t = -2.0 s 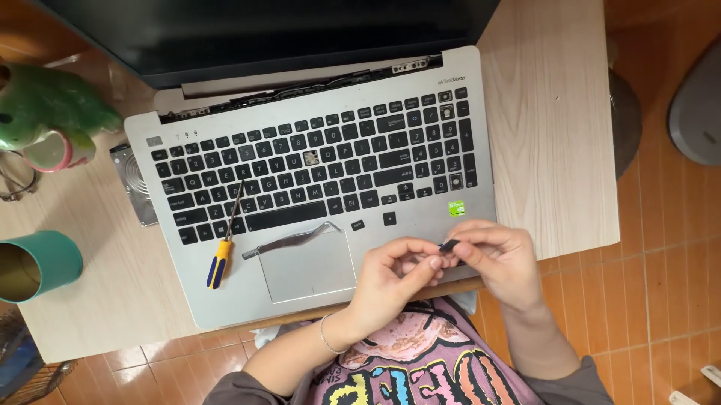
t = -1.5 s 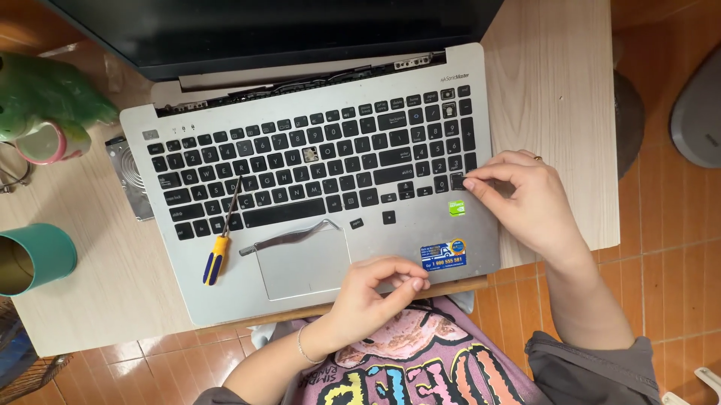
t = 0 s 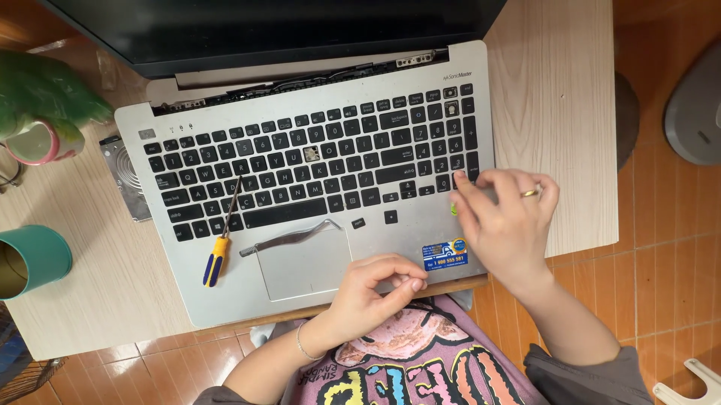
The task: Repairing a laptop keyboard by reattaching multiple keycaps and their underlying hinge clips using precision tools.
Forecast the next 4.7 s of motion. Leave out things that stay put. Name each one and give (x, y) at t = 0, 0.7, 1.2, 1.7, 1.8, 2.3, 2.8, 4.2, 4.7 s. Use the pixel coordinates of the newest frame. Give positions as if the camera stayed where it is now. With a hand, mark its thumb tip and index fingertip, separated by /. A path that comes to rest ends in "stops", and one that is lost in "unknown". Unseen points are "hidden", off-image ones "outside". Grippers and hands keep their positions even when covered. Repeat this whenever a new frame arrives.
silver laptop: (311, 155) (311, 155) (311, 155) (311, 155) (311, 155) (311, 155) (315, 173) (329, 181) (314, 176)
black square keycap: (458, 177) (458, 181) (455, 180) (457, 178) (456, 183) (457, 191) (462, 209) stops
small black rectangular keycap: (358, 223) (358, 223) (358, 223) (358, 223) (358, 223) (358, 223) (358, 223) (358, 223) (366, 256)
left hand: (417, 285)/(422, 277) (415, 289)/(420, 283) (414, 289)/(419, 282) (416, 292)/(423, 285) (415, 292)/(421, 287) (406, 312)/(413, 306) (196, 310)/(158, 296) (197, 305)/(182, 273) (202, 306)/(178, 278)
right hand: (455, 197)/(458, 178) (448, 225)/(456, 189) (442, 217)/(452, 186) (448, 205)/(454, 183) (454, 208)/(455, 191) (452, 211)/(454, 194) (482, 245)/(506, 215) (473, 234)/(499, 198) (371, 272)/(366, 257)

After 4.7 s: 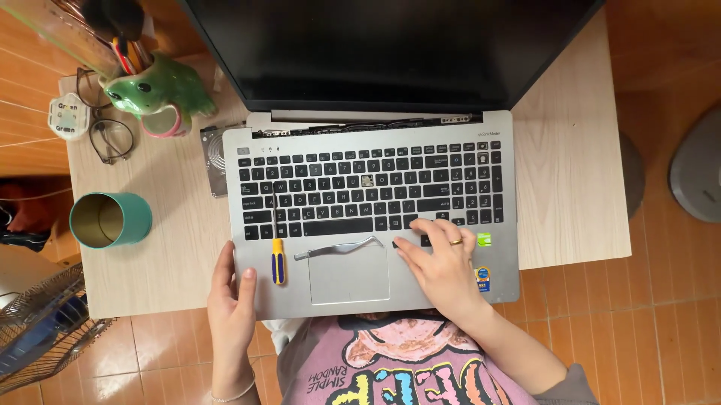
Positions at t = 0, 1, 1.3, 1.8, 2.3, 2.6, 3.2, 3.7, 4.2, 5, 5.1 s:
small black rectangular keycap: (397, 243) (447, 278) (432, 278) (453, 259) (482, 139) (484, 131) (478, 131) stops
left hand: (249, 270)/(229, 246) (288, 253)/(272, 230) (381, 289)/(381, 266) (447, 265)/(447, 257) (474, 151)/(474, 143) (466, 147)/(477, 135) (460, 127)/(470, 114) (439, 128)/(444, 121) (437, 128)/(441, 122) (436, 134)/(440, 129) (436, 135)/(440, 129)
right hand: (401, 255)/(398, 241) (457, 279)/(456, 283) (440, 282)/(444, 276) (452, 265)/(455, 257) (510, 155)/(512, 141) (498, 154)/(501, 140) (486, 146)/(489, 132) (483, 141)/(483, 132) (487, 163)/(479, 134) stops

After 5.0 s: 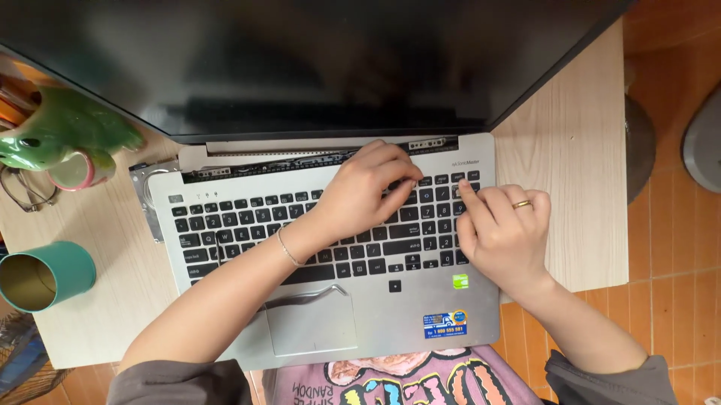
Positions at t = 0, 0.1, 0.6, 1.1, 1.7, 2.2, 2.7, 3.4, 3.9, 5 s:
black square keycap: (394, 286) (394, 286) (394, 286) (394, 286) (394, 286) (394, 286) (394, 286) (432, 307) (503, 195) (468, 191)
left hand: (410, 186)/(415, 179) (410, 186)/(415, 180) (410, 186)/(415, 178) (413, 193)/(418, 185) (414, 196)/(420, 188) (408, 207)/(412, 199) (323, 339)/(326, 328) (356, 391)/(361, 383) (389, 385)/(392, 377) (402, 360)/(408, 354)
right hand: (471, 210)/(463, 184) (469, 209)/(464, 183) (456, 217)/(459, 181) (480, 222)/(462, 192) (479, 215)/(464, 187) (480, 210)/(462, 190) (406, 305)/(407, 290) (444, 312)/(436, 318) (515, 201)/(512, 190) (490, 203)/(488, 192)

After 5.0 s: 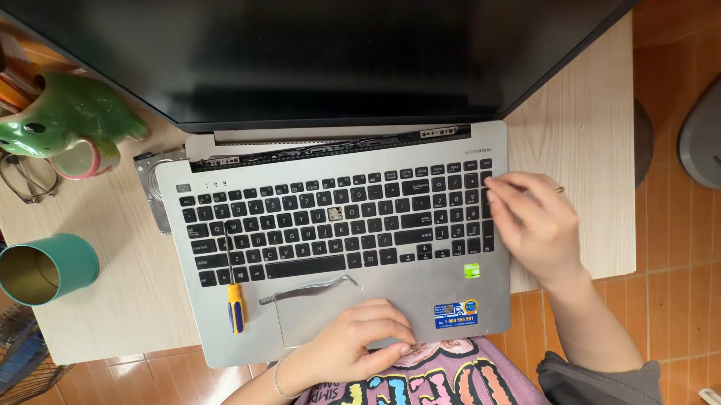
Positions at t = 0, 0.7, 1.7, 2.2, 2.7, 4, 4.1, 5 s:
silver laptop: (335, 213) (335, 213) (335, 213) (335, 213) (335, 213) (318, 250) (315, 250) (290, 274)
black square keycap: (471, 180) (468, 179) (468, 190) (451, 197) stops
left hand: (405, 350)/(410, 344) (404, 348)/(408, 342) (406, 358)/(409, 349) (422, 309)/(437, 283) (443, 237)/(450, 202) (182, 364)/(168, 288) (182, 370)/(169, 292) (266, 291)/(248, 259)
right hand: (493, 193)/(491, 181) (471, 189)/(472, 171) (454, 212)/(467, 183) (487, 231)/(477, 204) (471, 233)/(466, 200) (508, 250)/(514, 215) (510, 244)/(514, 210) (278, 284)/(253, 263)

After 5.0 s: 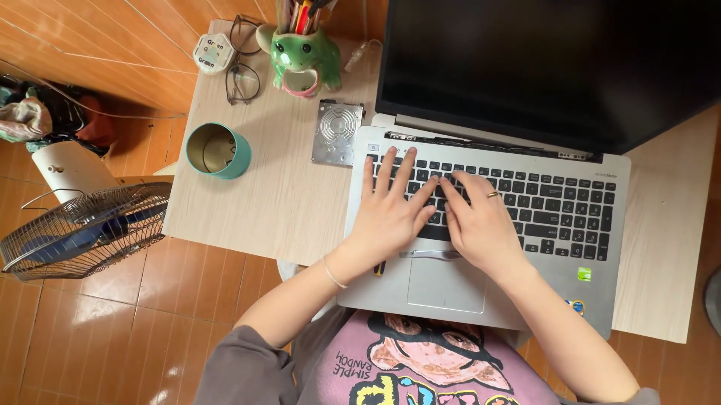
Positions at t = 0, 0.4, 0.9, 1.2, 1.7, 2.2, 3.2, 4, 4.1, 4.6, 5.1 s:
yellow and blue screwdriver: (380, 268) (380, 268) (380, 268) (380, 268) (380, 268) (380, 268) (399, 216) (332, 238) (335, 252) (410, 309) (379, 305)
curved metal tweezers: (437, 254) (437, 254) (437, 254) (437, 254) (437, 254) (437, 254) (437, 254) (435, 261) (433, 262) (421, 273) (390, 265)
left hand: (432, 210)/(435, 178) (436, 205)/(434, 177) (432, 207)/(438, 167) (424, 204)/(409, 175) (420, 204)/(407, 174) (419, 208)/(384, 164) (400, 261)/(396, 222) (323, 249)/(337, 231) (345, 261)/(346, 257) (413, 285)/(410, 280) (391, 273)/(382, 273)
right hand: (450, 206)/(443, 181) (444, 207)/(445, 179) (442, 208)/(442, 178) (435, 209)/(437, 178) (428, 211)/(439, 175) (426, 229)/(441, 176) (415, 233)/(427, 173) (451, 266)/(448, 254) (451, 267)/(448, 255) (434, 279)/(428, 269) (408, 275)/(399, 262)

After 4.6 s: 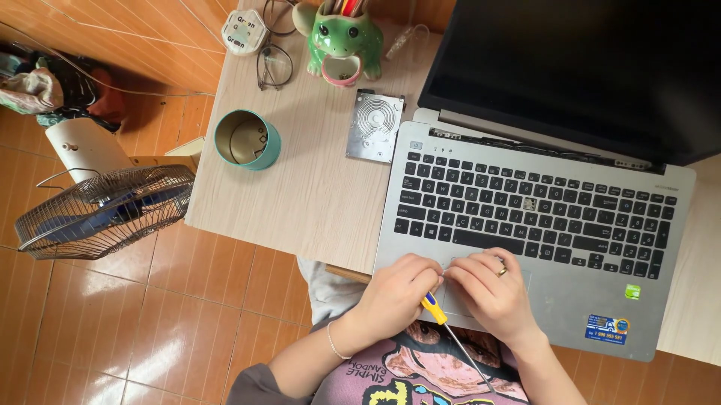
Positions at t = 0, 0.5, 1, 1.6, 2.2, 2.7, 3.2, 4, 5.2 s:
yellow and blue screwdriver: (436, 313) (402, 306) (309, 224) (364, 260) (400, 248) (402, 244) (393, 252) (379, 264) (398, 251)
curved metal tweezers: (444, 273) (414, 264) (337, 182) (339, 173) stops
left hand: (436, 287)/(434, 282) (414, 273)/(405, 272) (320, 194)/(311, 213) (378, 269)/(362, 267) (382, 275)/(391, 248) (387, 265)/(397, 244) (426, 250)/(421, 250) (372, 280)/(395, 248) (384, 278)/(394, 254)
right hand: (457, 281)/(453, 271) (431, 276)/(423, 262) (441, 268)/(443, 246) (452, 291)/(455, 256) (450, 259)/(448, 231) (440, 245)/(433, 219) (439, 248)/(436, 226) (434, 231)/(435, 214) (434, 232)/(436, 220)

